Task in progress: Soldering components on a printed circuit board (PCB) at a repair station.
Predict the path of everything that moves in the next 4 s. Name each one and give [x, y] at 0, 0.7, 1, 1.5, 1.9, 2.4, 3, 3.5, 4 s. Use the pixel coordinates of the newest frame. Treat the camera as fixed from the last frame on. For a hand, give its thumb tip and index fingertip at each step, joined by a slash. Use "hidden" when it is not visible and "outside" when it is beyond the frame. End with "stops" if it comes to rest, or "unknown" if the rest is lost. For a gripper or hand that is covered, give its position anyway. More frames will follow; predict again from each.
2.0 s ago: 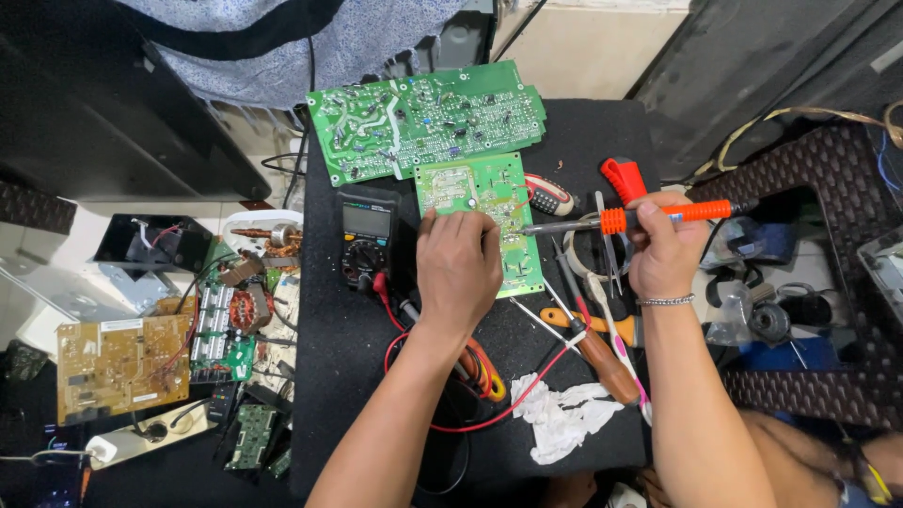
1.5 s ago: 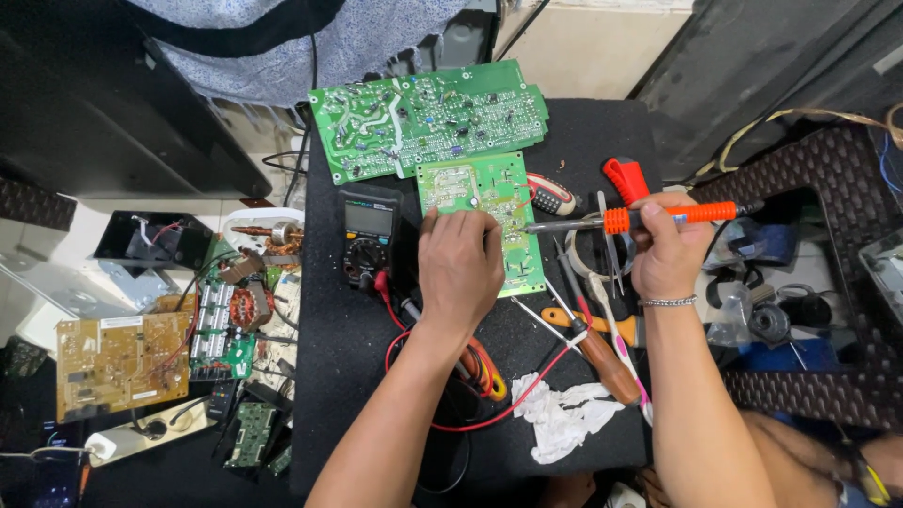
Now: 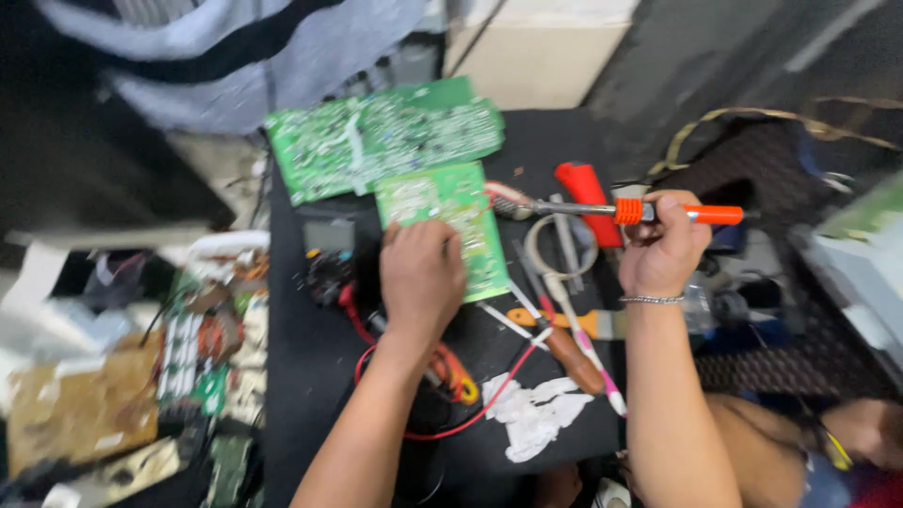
orange-handled soldering iron: [629, 212] [730, 261] [578, 215] stops
right hand: [670, 200]/[655, 202] [764, 268]/[757, 275] [604, 195]/[601, 198] [596, 197]/[590, 201] stops

